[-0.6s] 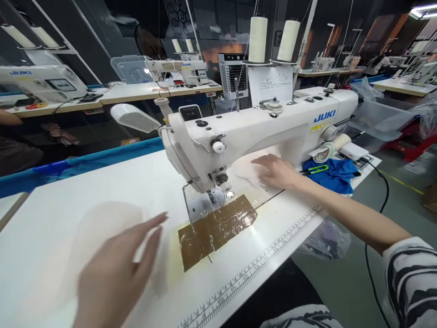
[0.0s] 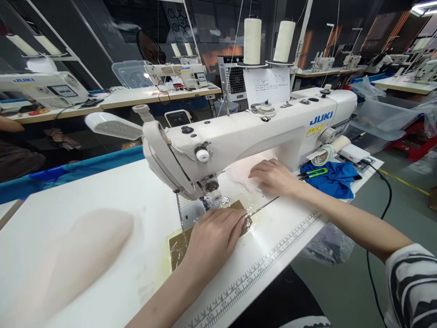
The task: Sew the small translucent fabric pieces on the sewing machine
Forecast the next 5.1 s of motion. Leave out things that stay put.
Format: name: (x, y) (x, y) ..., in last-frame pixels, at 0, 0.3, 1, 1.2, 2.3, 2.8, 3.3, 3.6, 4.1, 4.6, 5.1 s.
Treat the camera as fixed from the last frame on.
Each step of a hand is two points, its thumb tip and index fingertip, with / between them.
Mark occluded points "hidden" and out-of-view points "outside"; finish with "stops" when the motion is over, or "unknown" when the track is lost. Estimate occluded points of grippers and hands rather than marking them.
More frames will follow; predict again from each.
translucent pale mesh fabric piece: (247, 173) (248, 173) (244, 275) (239, 286) (217, 279) (214, 298) (203, 247) (208, 246) (207, 251) (207, 252) (207, 258)
left hand: (242, 221)/(248, 217) (254, 203)/(257, 192) (229, 266)/(222, 283) (229, 278)/(224, 288) (209, 276)/(211, 288) (208, 270)/(201, 273) (202, 236)/(202, 241) (202, 230)/(207, 232) (196, 237)/(205, 235) (198, 238)/(205, 236) (201, 243)/(207, 230)
right hand: (263, 182)/(251, 179) (257, 167)/(254, 169) (221, 273)/(259, 249) (200, 279)/(243, 258) (182, 247)/(219, 259) (185, 266)/(215, 280) (206, 237)/(209, 239) (214, 226)/(213, 230) (207, 232)/(207, 230) (211, 231)/(206, 233) (212, 240)/(209, 243)

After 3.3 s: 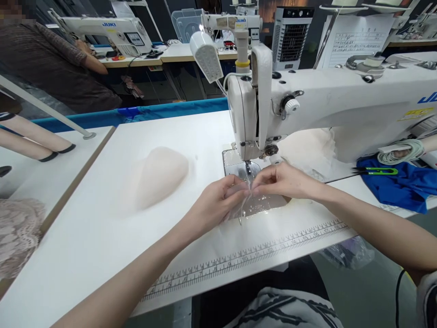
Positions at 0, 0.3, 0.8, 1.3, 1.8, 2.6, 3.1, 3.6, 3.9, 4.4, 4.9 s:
translucent pale mesh fabric piece: (249, 200) (250, 201) (251, 205) (251, 206) (253, 210) (252, 205) (258, 199) (257, 195) stops
left hand: (250, 191)/(247, 196) (247, 186)/(249, 190) (242, 190)/(248, 192) (244, 192)/(249, 193) (248, 196)/(256, 187) (246, 196)/(243, 194) (249, 200)/(256, 195) (251, 193)/(258, 184) (250, 192)/(257, 180) (252, 189)/(258, 178) (252, 188)/(256, 177)
right hand: (253, 192)/(253, 196) (258, 187)/(257, 189) (255, 189)/(253, 188) (257, 190)/(253, 190) (259, 197)/(256, 199) (254, 187)/(253, 191) (255, 181)/(250, 182) (266, 181)/(255, 177) (267, 181)/(259, 178) stops

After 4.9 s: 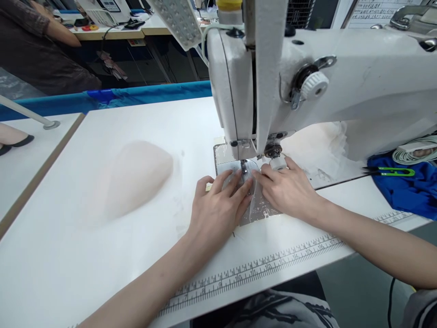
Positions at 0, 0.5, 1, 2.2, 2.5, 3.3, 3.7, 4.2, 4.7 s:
translucent pale mesh fabric piece: (255, 199) (250, 196) (253, 193) (250, 196) (248, 194) (249, 183) (252, 191) (247, 191) (247, 191)
left hand: (248, 194)/(254, 179) (243, 201)/(243, 185) (238, 196)/(237, 199) (241, 207)/(249, 204) (235, 206)/(247, 200) (247, 191)/(244, 204) (252, 197)/(246, 211) (245, 215)/(256, 202) (244, 215)/(254, 200)
right hand: (265, 181)/(260, 179) (264, 195)/(262, 190) (273, 189)/(271, 196) (266, 196)/(260, 203) (270, 194)/(260, 203) (259, 181)/(255, 181) (258, 187)/(257, 192) (262, 202)/(260, 206) (262, 201)/(260, 205)

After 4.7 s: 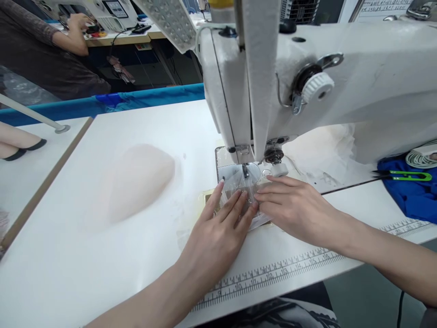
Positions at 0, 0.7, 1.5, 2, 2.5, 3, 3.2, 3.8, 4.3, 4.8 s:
translucent pale mesh fabric piece: (249, 196) (250, 189) (248, 186) (249, 189) (249, 184) (248, 182) (248, 181) (247, 177) (247, 174) (243, 193)
left hand: (245, 221)/(256, 206) (245, 206)/(254, 190) (243, 197)/(253, 182) (242, 207)/(255, 195) (240, 199)/(254, 187) (240, 204)/(252, 192) (240, 202)/(252, 190) (239, 194)/(249, 183) (240, 192)/(248, 180) (235, 192)/(234, 189)
right hand: (264, 206)/(261, 210) (263, 193)/(259, 199) (263, 187)/(259, 193) (262, 192)/(256, 195) (262, 187)/(255, 189) (263, 190)/(254, 191) (263, 190)/(255, 190) (262, 182)/(257, 185) (261, 180)/(255, 182) (263, 189)/(250, 196)

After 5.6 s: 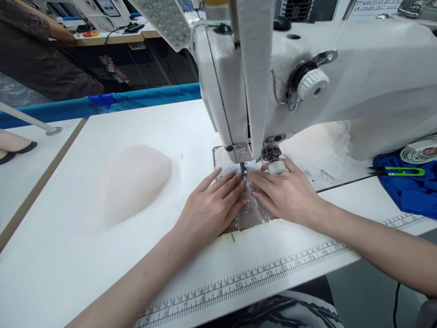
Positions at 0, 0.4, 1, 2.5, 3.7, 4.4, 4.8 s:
translucent pale mesh fabric piece: (249, 190) (250, 190) (250, 190) (246, 180) (248, 191) (248, 189) (248, 185)
left hand: (245, 200)/(249, 184) (247, 200)/(250, 184) (251, 211)/(253, 190) (238, 181)/(244, 179) (241, 205)/(250, 192) stops
right hand: (257, 189)/(253, 180) (256, 187)/(252, 179) (257, 190)/(251, 184) (252, 171)/(254, 174) (262, 198)/(257, 206) (263, 192)/(257, 199) (261, 190)/(254, 194)

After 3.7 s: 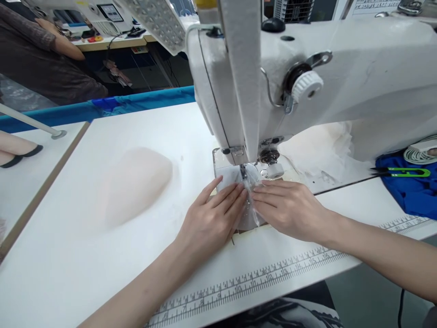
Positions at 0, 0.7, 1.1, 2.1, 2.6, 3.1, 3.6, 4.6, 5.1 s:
translucent pale mesh fabric piece: (247, 193) (248, 191) (247, 187) (246, 179) (245, 174) (244, 174) (246, 174) (223, 214) (241, 217)
left hand: (240, 208)/(250, 194) (240, 206)/(254, 192) (239, 205)/(252, 191) (243, 211)/(251, 196) (241, 201)/(246, 186) (241, 192)/(244, 176) (239, 189)/(237, 170) (217, 200)/(202, 204) (237, 204)/(234, 225)
right hand: (262, 200)/(257, 208) (263, 195)/(257, 201) (261, 192)/(254, 196) (263, 198)/(251, 193) (262, 189)/(251, 187) (265, 184)/(249, 180) (269, 182)/(257, 184) (263, 218)/(236, 228) (248, 215)/(232, 186)

